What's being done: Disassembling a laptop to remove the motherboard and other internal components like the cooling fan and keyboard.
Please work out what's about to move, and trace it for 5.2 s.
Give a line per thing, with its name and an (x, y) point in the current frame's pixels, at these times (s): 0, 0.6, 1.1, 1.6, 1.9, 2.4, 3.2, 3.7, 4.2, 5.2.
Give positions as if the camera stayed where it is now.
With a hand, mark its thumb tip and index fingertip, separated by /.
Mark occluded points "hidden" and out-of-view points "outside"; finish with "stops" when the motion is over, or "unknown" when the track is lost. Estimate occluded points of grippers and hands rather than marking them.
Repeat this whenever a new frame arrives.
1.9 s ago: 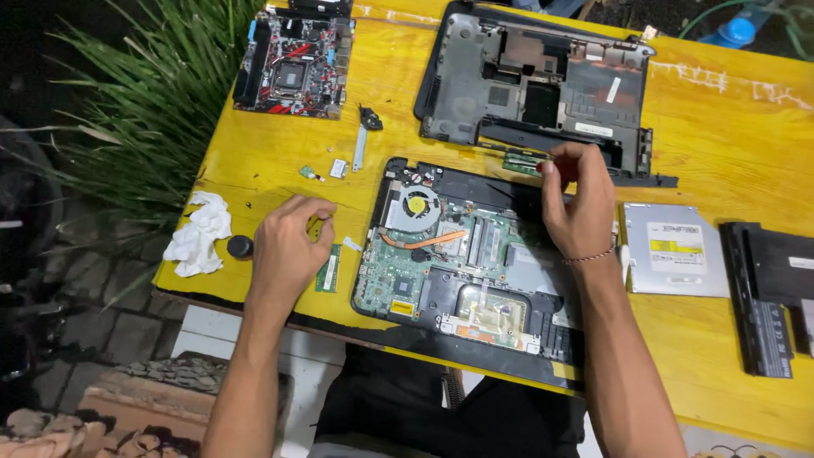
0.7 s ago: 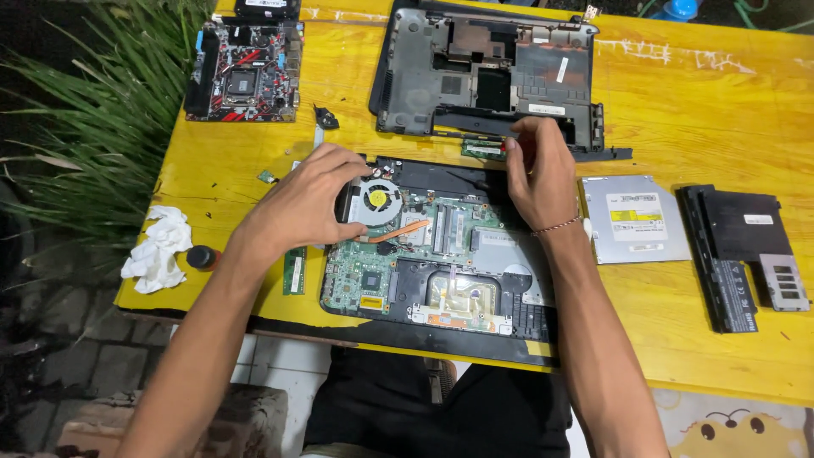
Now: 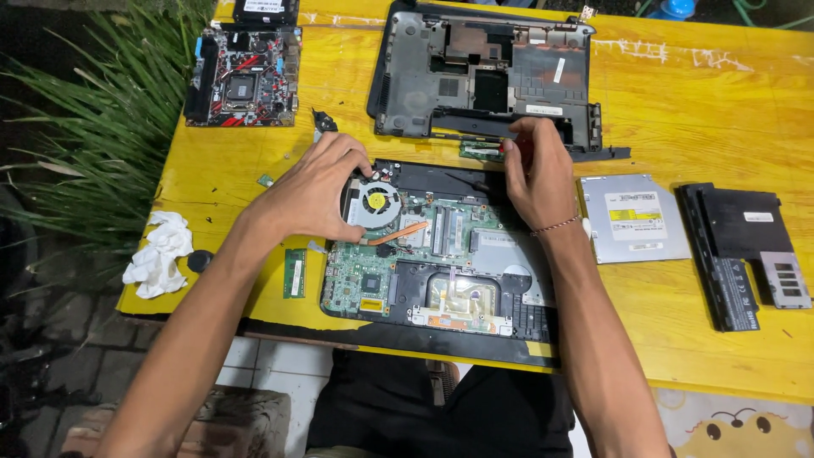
red-handled screwdriver: (502, 148) (502, 149) (503, 149) (506, 149) (506, 149) (511, 150) (504, 150) (500, 151) (492, 153) (465, 187)
left hand: (359, 237)/(363, 182) (362, 238)/(374, 179) (364, 235)/(371, 188) (364, 236)/(371, 186) (366, 236)/(376, 181) (365, 234)/(378, 180) (364, 233)/(373, 217) (366, 256)/(370, 242) (375, 245)/(372, 242) (375, 242)/(372, 243)
right hand: (512, 139)/(512, 129) (510, 140)/(510, 129) (510, 142)/(511, 130) (510, 142)/(511, 131) (509, 144)/(511, 130) (509, 144)/(510, 130) (509, 143)/(509, 131) (508, 143)/(508, 131) (488, 148)/(498, 133) (460, 190)/(459, 171)

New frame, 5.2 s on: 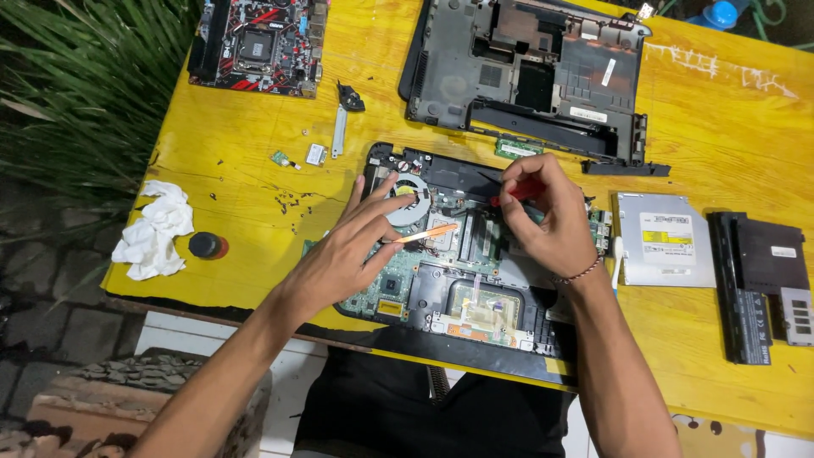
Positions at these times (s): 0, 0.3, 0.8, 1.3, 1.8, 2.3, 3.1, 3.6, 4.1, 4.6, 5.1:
red-handled screwdriver: (510, 195) (507, 198) (488, 199) (473, 195) (469, 198) (461, 209) (444, 234) (443, 235) (473, 218) (504, 201) (487, 210)
right hand: (503, 196)/(507, 177) (502, 202)/(503, 180) (486, 210)/(474, 183) (474, 212)/(461, 191) (474, 211)/(462, 194) (477, 231)/(462, 211) (451, 246)/(438, 234) (440, 242)/(436, 234) (444, 240)/(436, 227) (502, 202)/(501, 185) (490, 210)/(487, 196)

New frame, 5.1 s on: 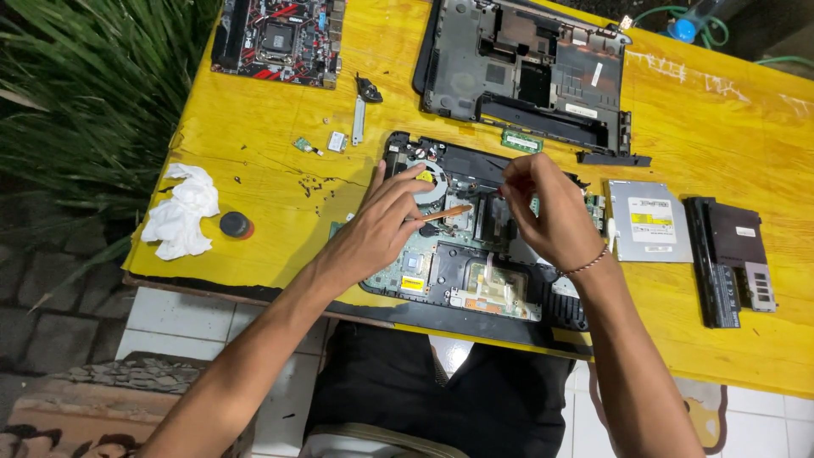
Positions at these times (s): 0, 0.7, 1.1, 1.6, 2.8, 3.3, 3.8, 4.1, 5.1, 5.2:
cooling fan with copper heat pipe: (430, 188) (432, 189) (430, 189) (430, 187) (350, 143) (282, 136) (307, 151) (302, 147) (283, 131) (271, 130)
red-handled screwdriver: (506, 191) (480, 179) (481, 170) (523, 154) (586, 275) (583, 291) stops
left hand: (425, 224)/(420, 224) (426, 224)/(421, 224) (425, 224)/(418, 224) (425, 221)/(419, 220) (296, 157)/(304, 153) (229, 135)/(241, 135) (266, 132)/(279, 130) (264, 129)/(273, 125) (247, 118)/(255, 120) (233, 116)/(242, 115)
right hand: (508, 191)/(508, 178) (484, 179)/(474, 161) (486, 176)/(482, 164) (530, 163)/(516, 135) (588, 275)/(605, 269) (589, 293)/(602, 286) stops

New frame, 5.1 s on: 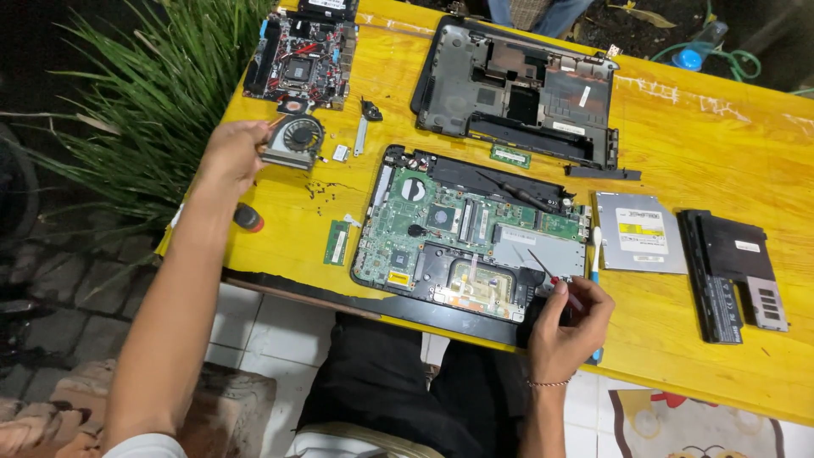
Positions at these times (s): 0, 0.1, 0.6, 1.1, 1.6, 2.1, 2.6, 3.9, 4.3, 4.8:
cooling fan with copper heat pipe: (294, 139) (285, 139) (278, 149) (282, 153) (296, 159) stops
red-handled screwdriver: (557, 281) (556, 281) (556, 282) (557, 280) (552, 282) (556, 283) (554, 271) (462, 162) (438, 149) hidden
left hand: (264, 128)/(272, 130) (254, 127)/(262, 127) (249, 134)/(254, 134) (252, 132)/(258, 136) (285, 144)/(261, 146) (407, 150)/(405, 132) (443, 148)/(439, 150) (432, 165)/(425, 163) (435, 169)/(429, 163) (433, 176)/(423, 163)
right hand: (566, 286)/(576, 281) (566, 286)/(577, 282) (565, 285)/(576, 282) (565, 286)/(577, 282) (561, 286)/(573, 281) (570, 289)/(574, 284) (561, 278)/(570, 274) (465, 161)/(464, 150) (447, 164)/(450, 155) (436, 161)/(443, 160)

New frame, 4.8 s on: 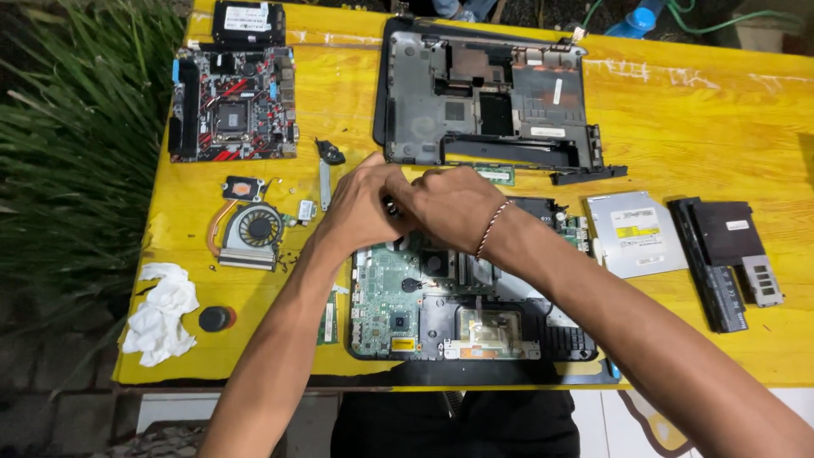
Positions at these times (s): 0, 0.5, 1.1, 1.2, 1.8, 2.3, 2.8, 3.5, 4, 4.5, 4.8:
red-handled screwdriver: hidden hidden hidden hidden hidden hidden (449, 198) (548, 177) (531, 191) stops
left hand: (413, 220)/(399, 207) (417, 215)/(397, 209) (424, 225)/(411, 215) (421, 226)/(409, 216) (423, 226)/(416, 220) (433, 229)/(412, 223) (425, 228)/(419, 220) (428, 219)/(417, 222) (430, 209)/(425, 211) (428, 184)/(419, 199) (391, 170)/(389, 170)
right hand: (418, 216)/(424, 210) (427, 199)/(407, 182) (431, 208)/(406, 186) (435, 211)/(401, 182) (419, 207)/(418, 187) (427, 215)/(416, 189) (458, 210)/(445, 189) (549, 176)/(553, 157) (534, 184)/(540, 175) (534, 185)/(541, 181) (539, 184)/(546, 179)

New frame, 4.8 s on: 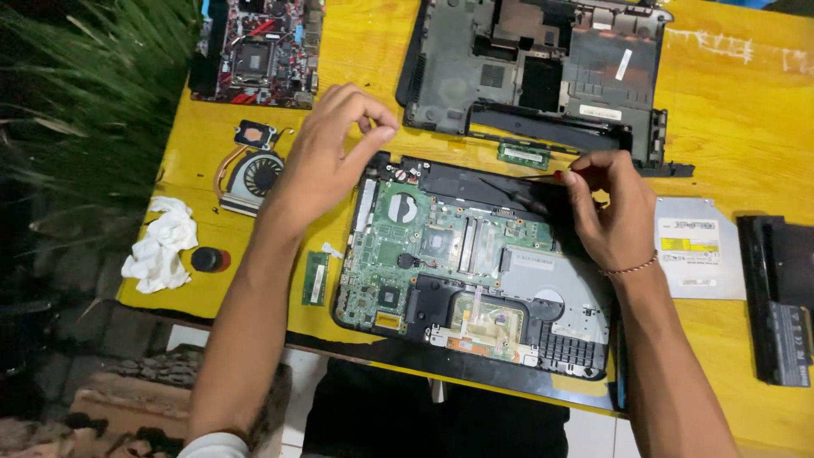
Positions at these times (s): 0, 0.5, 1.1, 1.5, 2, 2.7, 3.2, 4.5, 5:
red-handled screwdriver: (561, 177) (554, 179) (557, 175) (559, 175) (559, 174) (597, 169) (582, 156) hidden hidden
left hand: (390, 129)/(389, 129) (277, 226)/(283, 215) (281, 239)/(285, 223) (292, 234)/(291, 219) (279, 230)/(285, 219) (414, 124)/(431, 120) (410, 151)/(413, 150) (401, 178)/(392, 184) (398, 175)/(399, 178)
right hand: (569, 171)/(578, 165) (564, 175)/(577, 172) (568, 171)/(580, 167) (571, 170)/(582, 168) (570, 170)/(582, 169) (585, 162)/(605, 166) (588, 166)/(585, 139) (445, 223)/(419, 212) (437, 229)/(426, 217)

